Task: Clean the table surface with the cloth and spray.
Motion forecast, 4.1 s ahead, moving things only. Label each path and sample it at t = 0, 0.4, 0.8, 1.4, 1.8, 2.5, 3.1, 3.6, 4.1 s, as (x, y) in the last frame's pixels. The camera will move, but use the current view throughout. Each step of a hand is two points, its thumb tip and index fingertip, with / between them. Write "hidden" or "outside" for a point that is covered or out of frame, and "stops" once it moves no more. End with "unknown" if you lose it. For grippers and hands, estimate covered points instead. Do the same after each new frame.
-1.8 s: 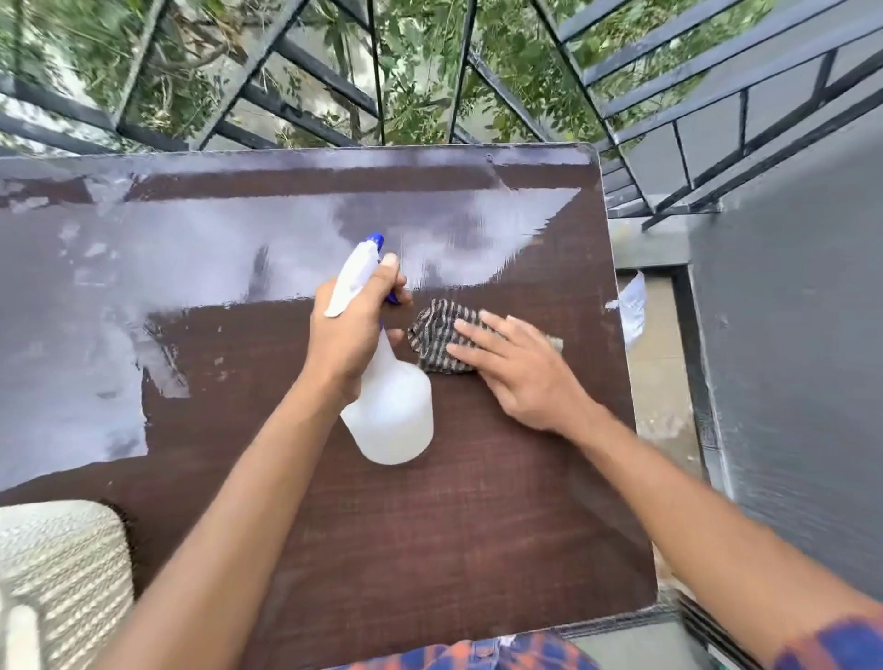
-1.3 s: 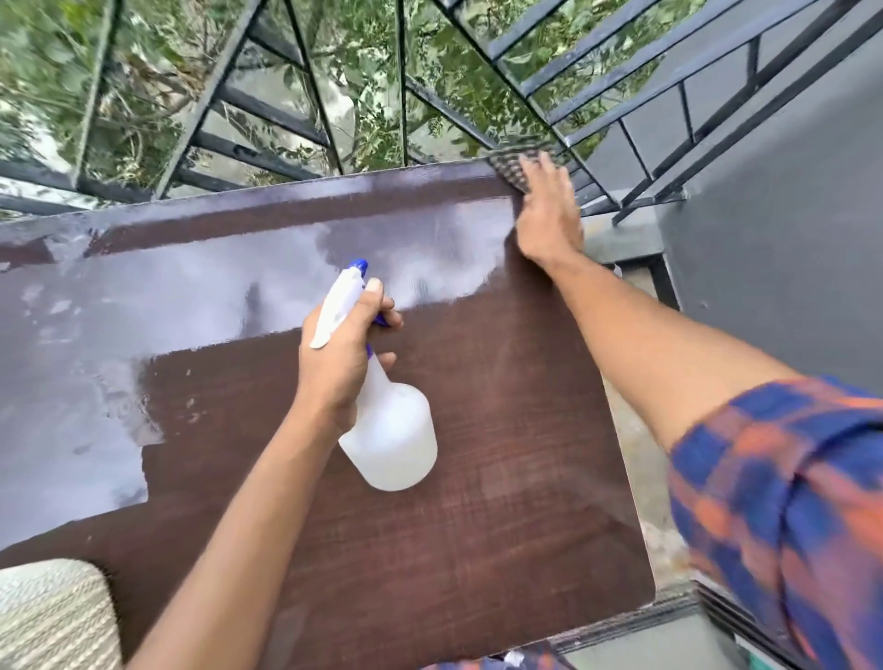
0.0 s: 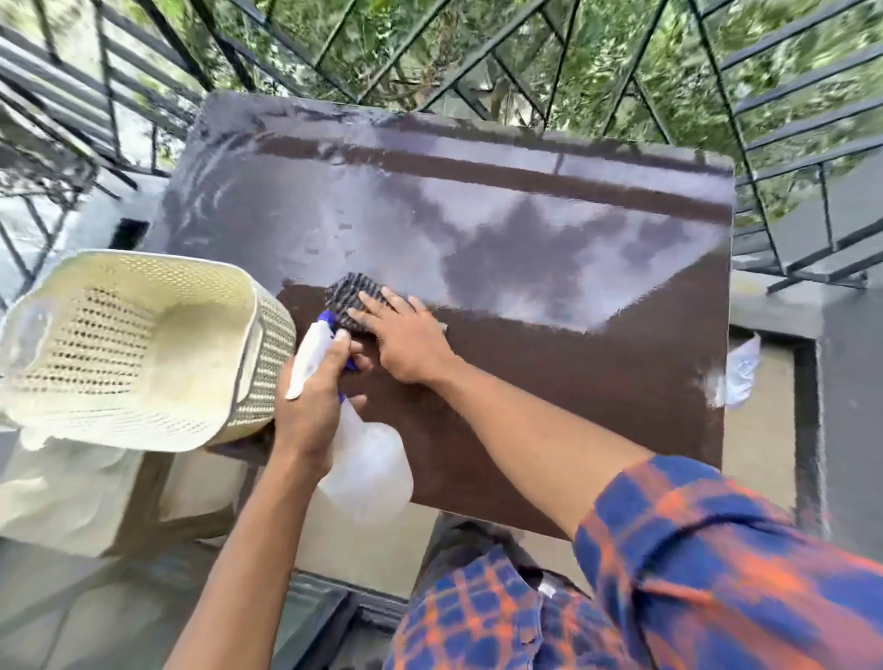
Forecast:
white spray bottle with blue nozzle: (356, 439) (393, 480) (355, 492) (311, 491) (343, 497) (244, 531) (198, 566) (305, 551) (418, 516)
dark checkered cloth: (356, 301) (671, 296) (597, 325) (456, 366) (692, 434) (338, 397) (293, 453) (482, 485) (657, 503)
left hand: (343, 330)/(360, 345) (397, 364)/(411, 382) (373, 389)/(386, 398) (348, 397)/(357, 410) (395, 404)/(401, 420) (285, 437)/(292, 452) (227, 482)/(246, 480) (341, 467)/(356, 473) (469, 428)/(476, 443)
right hand: (385, 350)/(354, 313) (660, 337)/(670, 298) (550, 362)/(586, 324) (480, 410)/(466, 374) (667, 483)/(689, 447) (319, 459)/(320, 419) (323, 496)/(290, 459) (510, 538)/(495, 490) (651, 549)/(671, 506)

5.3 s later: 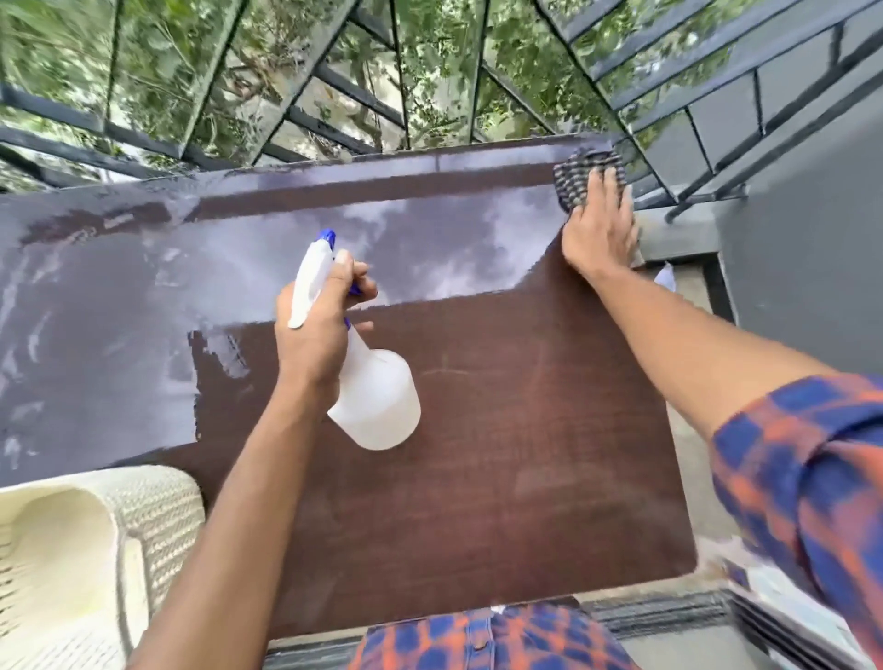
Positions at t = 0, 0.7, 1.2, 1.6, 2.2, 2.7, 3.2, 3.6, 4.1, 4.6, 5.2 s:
white spray bottle with blue nozzle: (366, 369) (241, 443) (246, 513) (237, 520) outside outside outside outside outside outside outside
dark checkered cloth: (586, 180) (203, 196) (214, 371) (213, 192) (274, 498) (252, 608) (397, 355) (396, 588) (402, 430) (584, 373) (627, 507)
left hand: (342, 251)/(365, 269) (195, 352)/(227, 350) (200, 420)/(228, 413) (185, 432)/(216, 421) (206, 637)/(242, 598) outside outside outside (389, 656)/(406, 628) (498, 605)/(509, 590) (571, 585)/(571, 571)
right hand: (580, 214)/(596, 176) (239, 226)/(207, 189) (267, 371)/(234, 368) (251, 205)/(224, 179) (321, 536)/(283, 517) (299, 594)/(255, 602) (413, 393)/(401, 354) (446, 597)/(413, 590) (443, 452)/(405, 435) (618, 402)/(584, 374) (658, 565)/(628, 523)

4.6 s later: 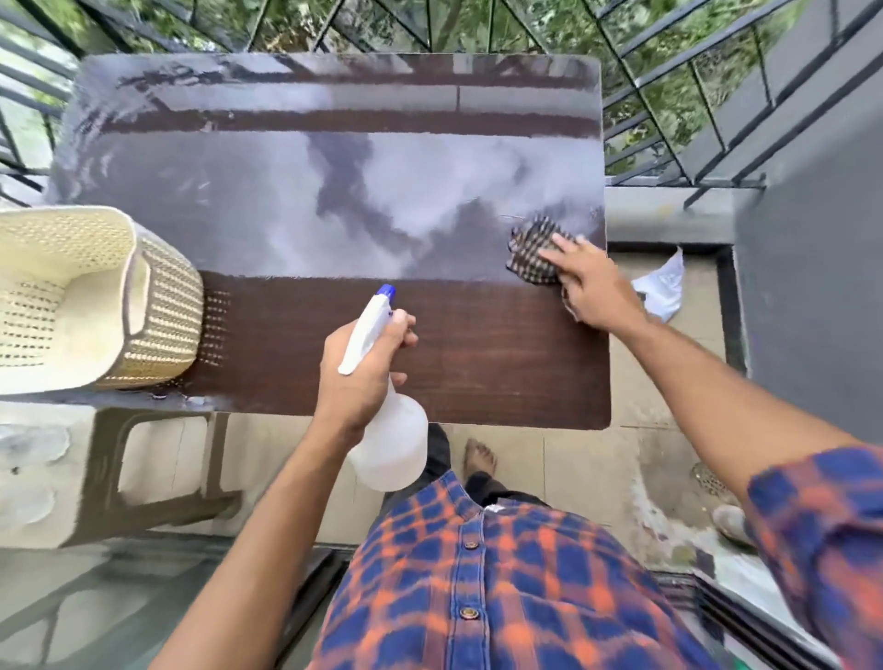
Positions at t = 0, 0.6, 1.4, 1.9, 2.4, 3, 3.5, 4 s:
white spray bottle with blue nozzle: (388, 409) (436, 408) (401, 261) (384, 153) (359, 112) (346, 120) (274, 121) (306, 142)
dark checkered cloth: (539, 250) (556, 364) (484, 186) (566, 104) (468, 51) (555, 50) (289, 55) (566, 105)
left hand: (398, 313)/(414, 322) (459, 313)/(469, 325) (426, 178)/(436, 191) (404, 65)/(416, 84) (364, 24)/(375, 36) (345, 37)/(355, 45) (247, 37)/(262, 47) (294, 57)/(305, 66)
right hand: (566, 278)/(541, 253) (576, 420)/(554, 377) (504, 223)/(483, 197) (566, 140)/(569, 110) (481, 91)/(469, 48) (540, 83)/(553, 46) (322, 95)/(293, 59) (557, 158)/(573, 118)

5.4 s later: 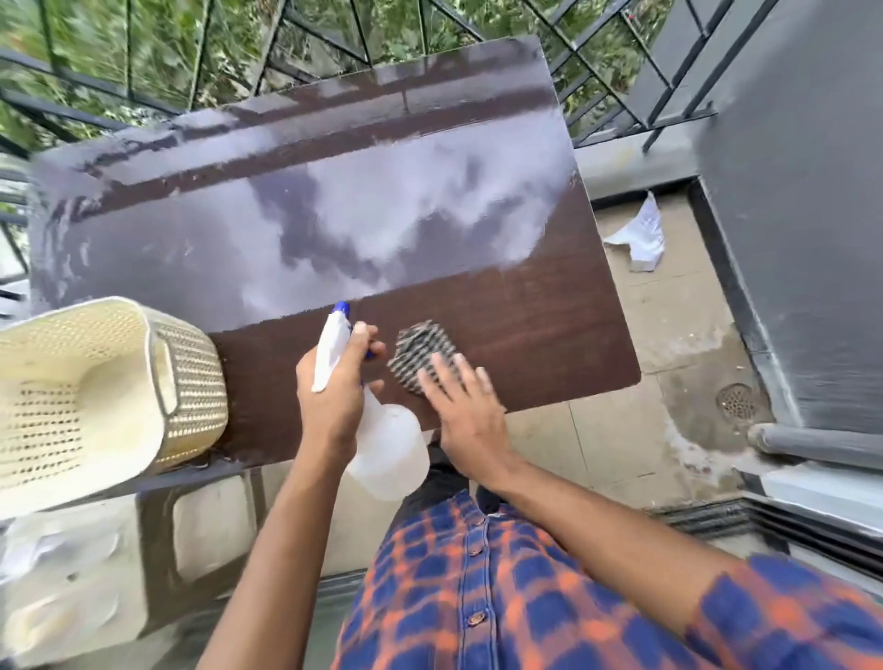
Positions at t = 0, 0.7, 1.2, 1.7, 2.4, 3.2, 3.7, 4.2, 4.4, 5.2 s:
white spray bottle with blue nozzle: (375, 421) (352, 451) (140, 536) outside (30, 413) (56, 418) stops
dark checkered cloth: (422, 355) (589, 349) (304, 419) (266, 439) (99, 389) (137, 417) stops
cream perforated plastic basket: (99, 401) (99, 401) (99, 401) (99, 401) (99, 401) (99, 401) (133, 389) (315, 310) (428, 299) (508, 306)
left hand: (359, 323)/(375, 331) (356, 354)/(369, 364) (105, 446)/(148, 452) outside (9, 381)/outside outside outside/(6, 447) (135, 380)/(175, 359) (277, 354)/(300, 338) (427, 332)/(410, 266)
right hand: (455, 418)/(428, 372) (583, 417)/(585, 361) (281, 468)/(291, 430) (264, 435)/(262, 401) (106, 396)/(114, 379) (60, 369)/(65, 335) (186, 387)/(200, 377) (370, 322)/(379, 296) (499, 309)/(498, 274) (495, 287)/(504, 271)

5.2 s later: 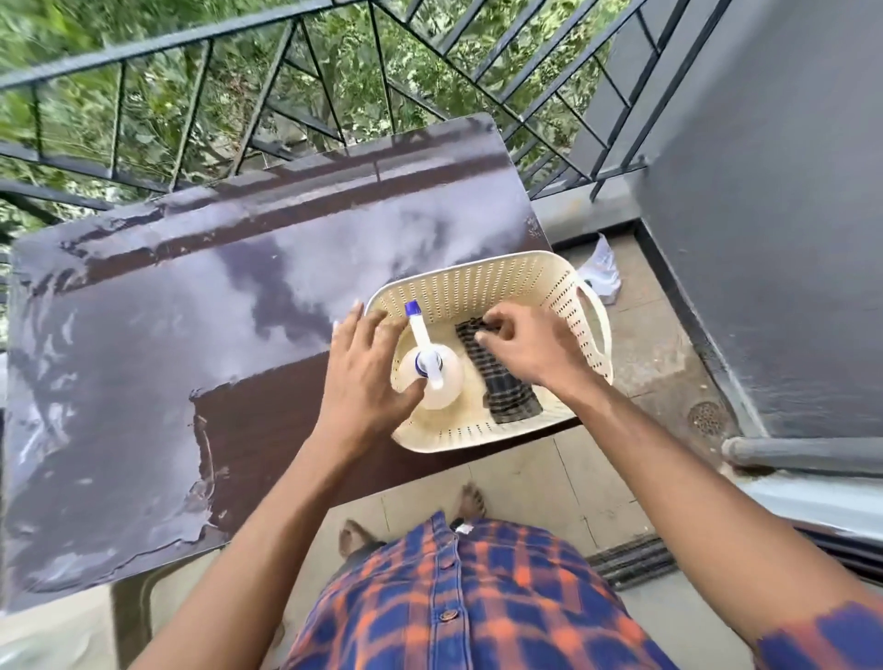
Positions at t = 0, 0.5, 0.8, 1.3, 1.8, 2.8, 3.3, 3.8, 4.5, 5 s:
white spray bottle with blue nozzle: (430, 365) (454, 353) (457, 336) (337, 302) (135, 515) (101, 662) (122, 622) (128, 613) (124, 597) (117, 595)
dark checkered cloth: (498, 373) (499, 387) (510, 351) (490, 283) (325, 415) (102, 538) (318, 405) (133, 510) (143, 422) (213, 385)
left hand: (421, 380)/(400, 320) (491, 350)/(455, 323) (476, 307)/(453, 283) (131, 223)/(196, 228) outside outside outside outside outside outside
right hand: (479, 333)/(485, 318) (486, 360)/(485, 316) (492, 333)/(493, 320) (434, 281)/(431, 257) (227, 461)/(238, 432) (21, 620)/outside (233, 479)/(231, 441) (63, 575)/(25, 553) (62, 487)/(33, 452) (139, 438)/(112, 412)

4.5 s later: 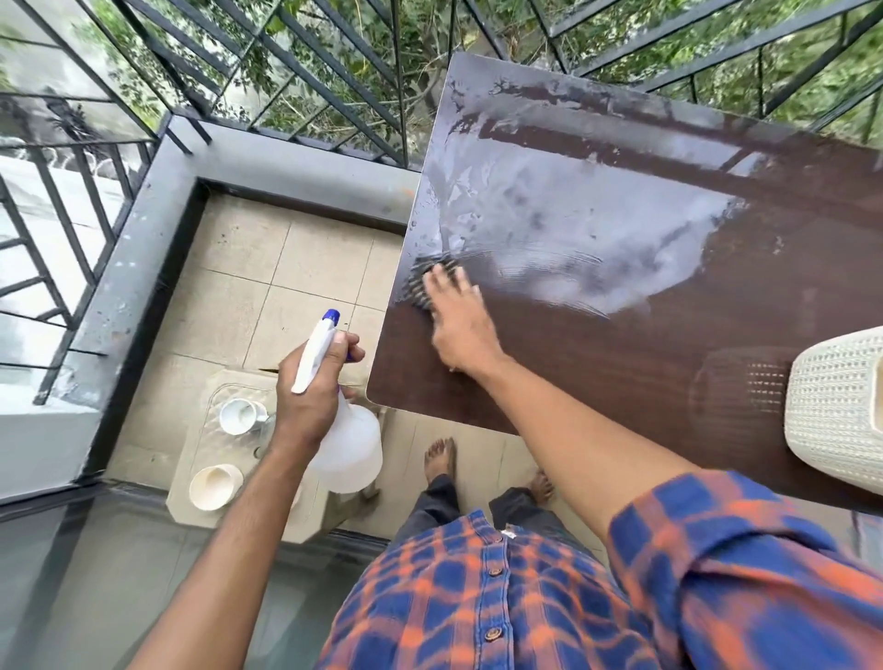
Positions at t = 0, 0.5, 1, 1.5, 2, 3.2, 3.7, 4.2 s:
white spray bottle with blue nozzle: (342, 419) (343, 405) (361, 392) (372, 347) (338, 254) (371, 143) (388, 157) (396, 146)
dark checkered cloth: (432, 280) (503, 277) (416, 326) (389, 281) (436, 143) (562, 80) (507, 84) (581, 83)
left hand: (339, 333)/(355, 342) (338, 318)/(355, 327) (343, 302)/(361, 311) (358, 253)/(373, 271) (333, 169)/(349, 189) (394, 66)/(397, 80) (419, 82)/(417, 99) (429, 70)/(430, 82)
right hand: (444, 316)/(433, 271) (522, 310)/(507, 273) (458, 344)/(419, 325) (419, 311)/(386, 282) (457, 175)/(437, 142) (560, 109)/(579, 68) (521, 117)/(520, 74) (576, 119)/(592, 65)

